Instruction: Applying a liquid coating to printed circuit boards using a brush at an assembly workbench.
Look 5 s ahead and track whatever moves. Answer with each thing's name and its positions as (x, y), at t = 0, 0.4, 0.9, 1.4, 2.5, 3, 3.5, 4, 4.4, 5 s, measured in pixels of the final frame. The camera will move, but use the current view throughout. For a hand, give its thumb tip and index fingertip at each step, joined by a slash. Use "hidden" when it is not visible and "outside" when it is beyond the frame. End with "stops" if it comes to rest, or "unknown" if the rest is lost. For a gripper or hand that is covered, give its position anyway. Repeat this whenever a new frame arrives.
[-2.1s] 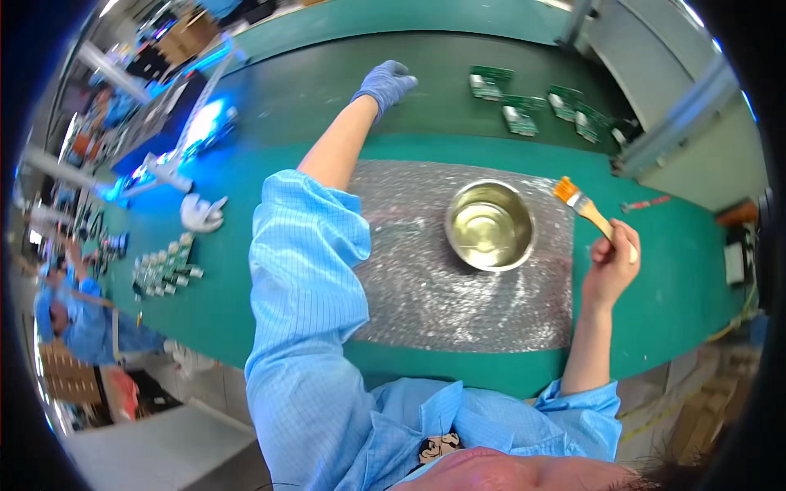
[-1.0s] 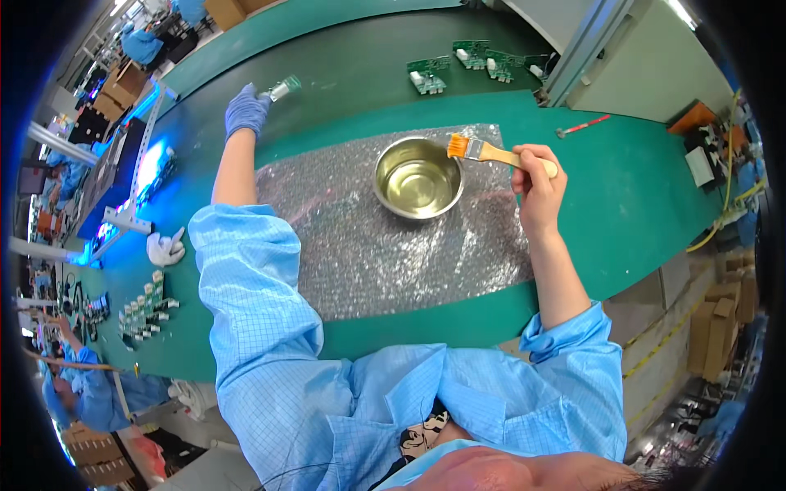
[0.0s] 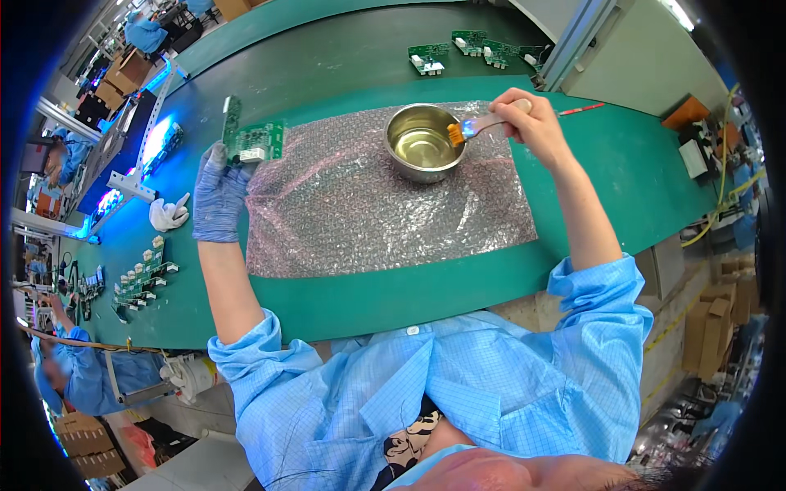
wooden brush with orange bristles: (483, 123) (427, 125) (366, 152) (390, 160) (406, 160) (394, 176) (493, 106) (515, 109) (518, 112) (505, 112)
green circuit board with white connectors: (252, 139) (335, 171) (343, 189) (346, 179) (344, 162) (337, 155) (247, 130) (181, 130) (181, 130) hidden
green circuit board with white connectors: (427, 59) (427, 59) (427, 59) (427, 59) (427, 59) (427, 59) (427, 59) (427, 59) (417, 61) (407, 64)
left hand: (217, 149)/(227, 142) (297, 158)/(312, 150) (316, 161)/(325, 156) (320, 158)/(327, 153) (320, 155)/(320, 150) (315, 150)/(313, 149) (226, 122)/(227, 130) (272, 76)/(271, 73) (416, 53)/(409, 40) (391, 58)/(385, 48)
right hand: (499, 104)/(495, 111) (459, 117)/(450, 115) (384, 147)/(381, 142) (411, 148)/(402, 150) (426, 162)/(421, 162) (410, 163)/(404, 166) (528, 108)/(519, 105) (545, 111)/(537, 108) (544, 114)/(536, 113) (525, 112)/(519, 116)

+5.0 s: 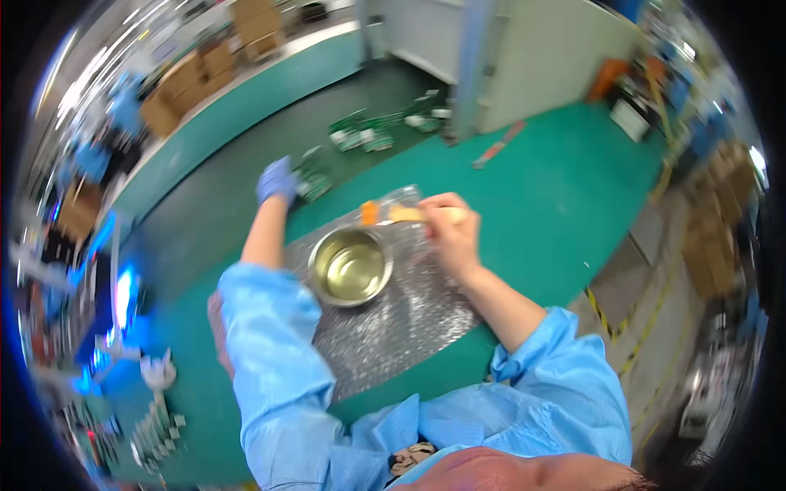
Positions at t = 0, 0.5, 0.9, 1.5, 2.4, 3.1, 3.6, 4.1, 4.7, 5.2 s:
wooden brush with orange bristles: (408, 214) (389, 228) (389, 242) (401, 226) (300, 314) (307, 324) (327, 335) (328, 318) (334, 325) (328, 327)
green circuit board with white connectors: (312, 176) (246, 256) (270, 304) (269, 325) (295, 349) (303, 345) (292, 337) (293, 335) (279, 319) (272, 311)
left hand: (296, 173)/(288, 163) (215, 263)/(221, 256) (262, 316)/(248, 298) (233, 315)/(249, 300) (262, 325)/(272, 309) (278, 322)/(277, 310) (268, 320)/(269, 310) (270, 323)/(269, 311) (257, 321)/(256, 314) (251, 316)/(250, 312)
right hand: (428, 205)/(424, 210) (403, 217)/(398, 221) (401, 221)/(397, 225) (410, 205)/(409, 212) (311, 308)/(310, 300) (325, 316)/(318, 313) (334, 326)/(327, 323) (339, 310)/(334, 309) (344, 310)/(341, 310) (337, 309)/(334, 313)

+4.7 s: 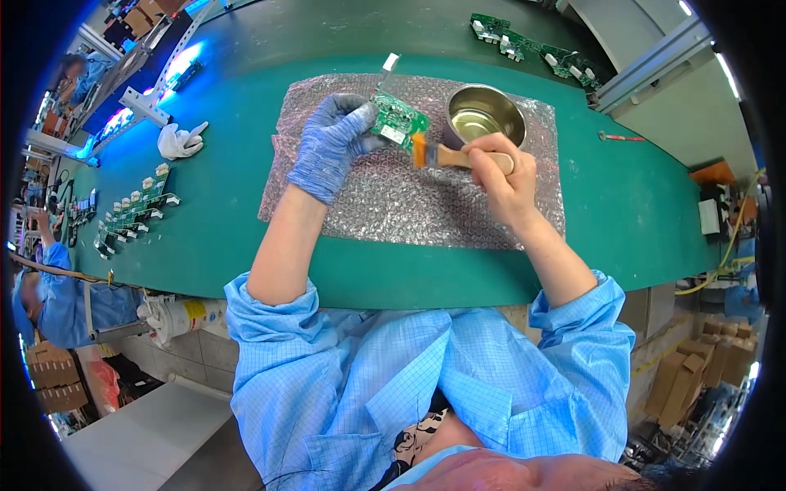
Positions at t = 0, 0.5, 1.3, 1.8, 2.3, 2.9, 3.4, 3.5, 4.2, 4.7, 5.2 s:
wooden brush with orange bristles: (456, 157) (450, 155) (570, 127) (571, 132) (560, 130) (521, 127) (572, 125) (536, 116) (444, 134) (464, 151) (430, 136)
green circuit board with white connectors: (398, 120) (390, 112) (196, 76) stops
green circuit board with white connectors: (489, 28) (489, 28) (489, 28) (489, 28) (422, 18) (393, 123) (403, 129) (404, 136) (400, 156) stops
left hand: (368, 110)/(367, 106) (363, 103)/(360, 102) (279, 29)/(281, 27) (475, 21)/(463, 7) (397, 21)/(390, 20) (340, 101)/(352, 105) (351, 108)/(366, 105) (357, 111)/(372, 108) (379, 121)/(385, 116) stops
right hand: (480, 148)/(473, 148) (476, 142)/(466, 146) (600, 138)/(592, 134) (597, 142)/(589, 140) (588, 138)/(581, 135) (536, 117)/(529, 119) (593, 119)/(583, 121) (569, 120)/(558, 119) (470, 131)/(462, 129) (491, 153)/(483, 150) (452, 137)/(443, 132)

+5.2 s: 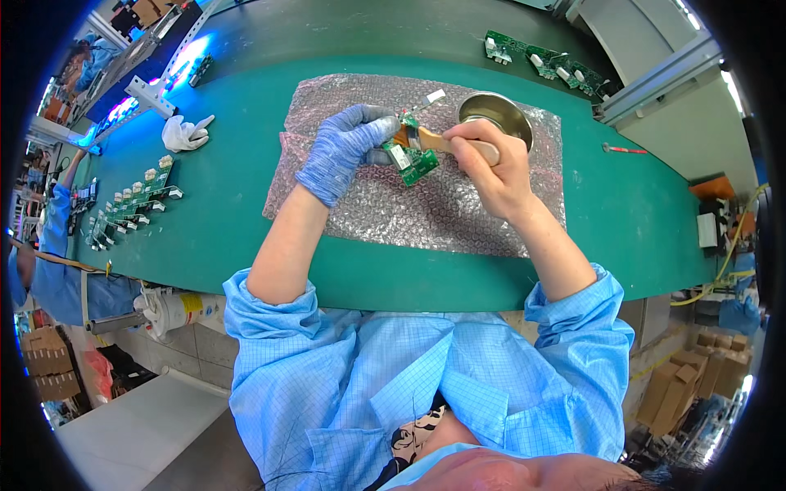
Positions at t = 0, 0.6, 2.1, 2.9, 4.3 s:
wooden brush with orange bristles: (441, 142) (465, 157) (573, 135) (575, 141) (553, 130)
green circuit board with white connectors: (410, 156) (407, 147) (231, 63) (205, 63) (205, 63)
green circuit board with white connectors: (501, 48) (501, 48) (501, 48) (477, 47) (416, 131)
left hand: (390, 122)/(392, 118) (385, 121)/(388, 114) (256, 66)/(242, 64) (467, 30)/(459, 24) (368, 111)/(379, 103)
right hand: (462, 144)/(453, 138) (490, 153)/(480, 153) (600, 149)/(593, 143) (598, 153)/(591, 150) (583, 130)/(571, 128)

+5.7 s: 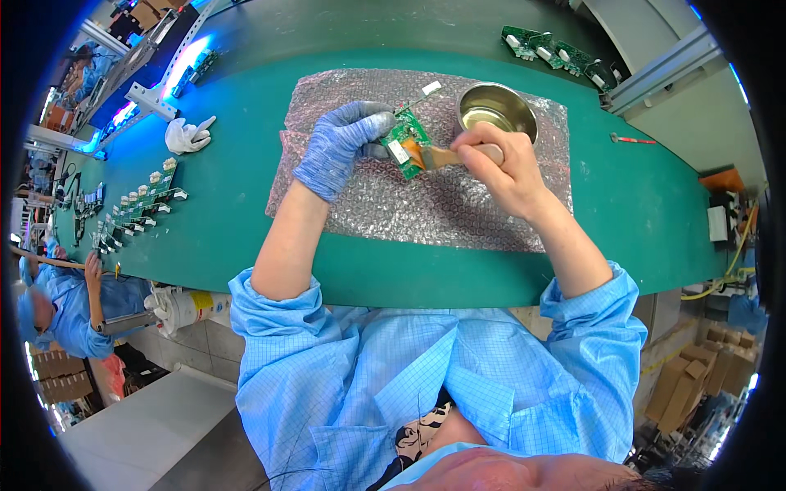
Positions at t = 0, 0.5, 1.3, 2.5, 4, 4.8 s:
wooden brush with orange bristles: (447, 156) (471, 164) (527, 114) (597, 125) (575, 116) (535, 120)
green circuit board with white connectors: (407, 142) (407, 137) (392, 99) (242, 37) (242, 37) hidden
green circuit board with white connectors: (519, 43) (519, 43) (519, 43) (519, 43) (377, 56) (375, 98)
left hand: (384, 117)/(389, 112) (381, 115)/(386, 108) (360, 88)/(359, 85) (483, 35)/(465, 15) (363, 41)/(358, 43) (340, 93)/(353, 86)
right hand: (469, 149)/(463, 145) (495, 156)/(485, 155) (573, 129)/(562, 121) (621, 147)/(613, 137) (603, 132)/(593, 124) (564, 120)/(555, 120)

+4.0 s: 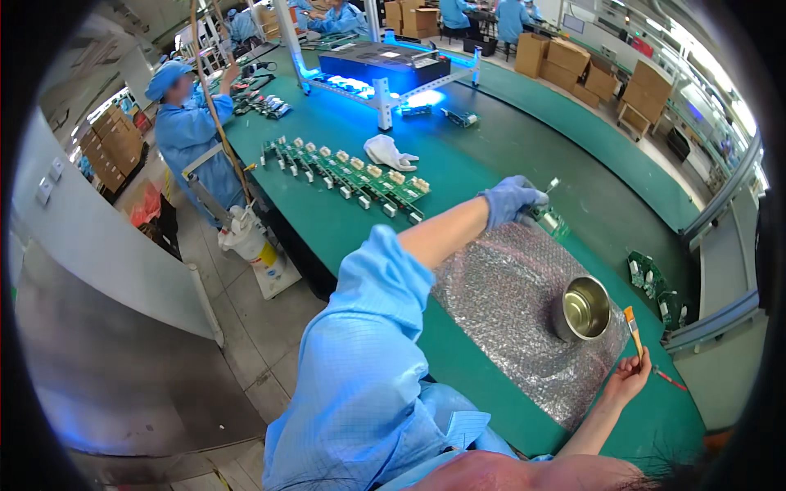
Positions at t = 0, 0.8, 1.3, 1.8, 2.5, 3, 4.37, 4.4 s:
wooden brush with orange bristles: (636, 335) (608, 320) (611, 325) (611, 310) (563, 298) (552, 291) (553, 311) (555, 311)
green circuit board with white connectors: (548, 216) (531, 242) (528, 249) (530, 273) (526, 284) (527, 288) (538, 256) (538, 255)
left hand: (545, 199)/(540, 197) (512, 222)/(521, 223) (507, 218)/(518, 222) (518, 234)/(527, 237) (528, 255)/(531, 254) (529, 257)/(530, 253) (526, 239)/(525, 229) (526, 237)/(525, 228)
right hand: (649, 355)/(645, 346) (627, 329)/(621, 327) (625, 324)/(620, 323) (633, 322)/(627, 318) (575, 302)/(570, 301) (565, 300)/(561, 296) (574, 311)/(567, 310) (577, 313)/(569, 312)

